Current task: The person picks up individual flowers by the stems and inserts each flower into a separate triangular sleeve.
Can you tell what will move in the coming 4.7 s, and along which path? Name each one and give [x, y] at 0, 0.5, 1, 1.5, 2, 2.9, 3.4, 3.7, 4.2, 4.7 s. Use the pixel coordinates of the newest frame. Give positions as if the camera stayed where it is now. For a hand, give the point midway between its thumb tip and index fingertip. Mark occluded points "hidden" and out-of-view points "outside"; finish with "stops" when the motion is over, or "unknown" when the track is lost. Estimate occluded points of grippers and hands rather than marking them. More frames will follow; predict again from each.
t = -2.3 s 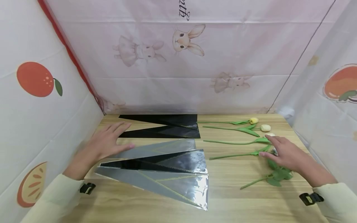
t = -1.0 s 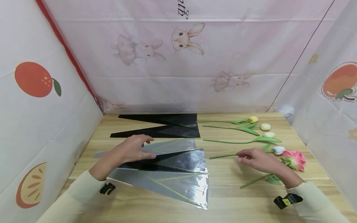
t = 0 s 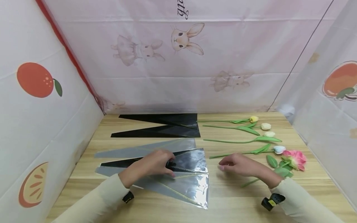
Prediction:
left hand: [173, 168] [179, 175] [180, 180] [180, 182] [182, 182] [184, 176] [188, 173] [191, 170] [194, 170] [195, 170]
right hand: [216, 166] [212, 169] [210, 171] [210, 171] [208, 173] [207, 176] [205, 175] [204, 175] stops

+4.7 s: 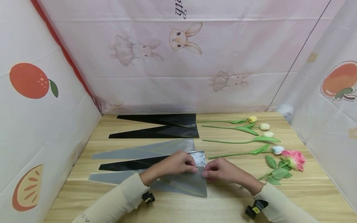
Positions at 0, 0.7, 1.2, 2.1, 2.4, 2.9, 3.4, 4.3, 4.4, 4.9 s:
translucent gray triangular sleeve: [167, 181] [166, 180] [167, 179] [169, 178] [170, 176] [171, 175] [172, 173] [171, 170] [170, 169] [170, 165]
left hand: [194, 171] [194, 171] [194, 171] [195, 170] [196, 166] [197, 164] [191, 162] [190, 160] stops
right hand: [201, 175] [201, 166] [202, 166] [199, 169] [200, 172] [197, 168] [199, 165] [199, 164] stops

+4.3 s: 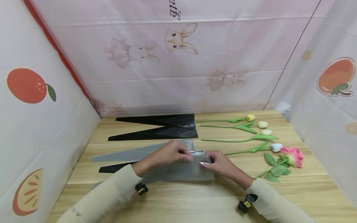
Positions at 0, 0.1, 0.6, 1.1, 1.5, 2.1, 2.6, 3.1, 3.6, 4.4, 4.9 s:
translucent gray triangular sleeve: [170, 171] [170, 170] [169, 165] [169, 161] [169, 158] [170, 158] [171, 161] [173, 162] [173, 161] [170, 161] [168, 163]
left hand: [189, 160] [189, 160] [189, 158] [189, 153] [187, 150] [186, 150] [187, 152] [189, 153] [189, 153] [187, 153] [185, 154]
right hand: [198, 164] [198, 164] [200, 163] [197, 159] [196, 161] [202, 155] [224, 151] [255, 142] [250, 154] [243, 156] [244, 155]

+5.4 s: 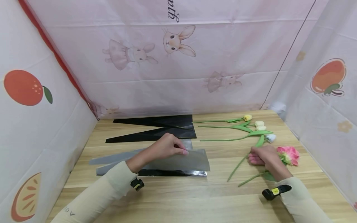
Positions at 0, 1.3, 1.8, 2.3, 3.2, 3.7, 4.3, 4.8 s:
translucent gray triangular sleeve: [168, 163] [170, 160] [170, 161] [172, 160] [171, 159] stops
pale blue tulip: [250, 152] [254, 126] [252, 122] [250, 121] [232, 128] [225, 133] [219, 136] [216, 140]
left hand: [185, 154] [185, 150] [187, 151] [187, 150] [186, 146] stops
right hand: [246, 151] [250, 126] [247, 122] [243, 122] [226, 130] [218, 137] [212, 140] [209, 144]

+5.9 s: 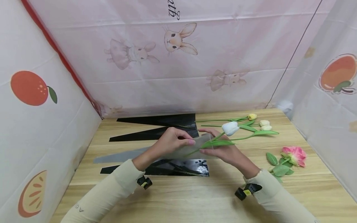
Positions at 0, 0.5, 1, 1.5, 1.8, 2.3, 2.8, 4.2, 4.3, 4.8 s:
translucent gray triangular sleeve: [175, 154] [175, 154] [176, 157] [174, 155] [175, 155] [175, 156] [181, 163] stops
pale blue tulip: [203, 147] [199, 144] [201, 144] [199, 143] [199, 147] [208, 152] [215, 145] [197, 145] stops
right hand: [197, 140] [192, 139] [194, 142] [193, 141] [193, 148] [210, 151] [213, 147] [199, 145] [199, 145] [205, 145]

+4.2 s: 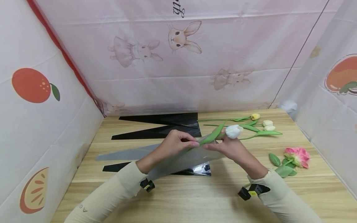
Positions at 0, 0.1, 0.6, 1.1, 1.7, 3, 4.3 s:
pale blue tulip: [200, 144] [199, 144] [199, 144] [199, 144] [199, 146] [190, 151] [186, 148]
right hand: [201, 144] [201, 143] [207, 144] [219, 136] [219, 137] [205, 142] [219, 136]

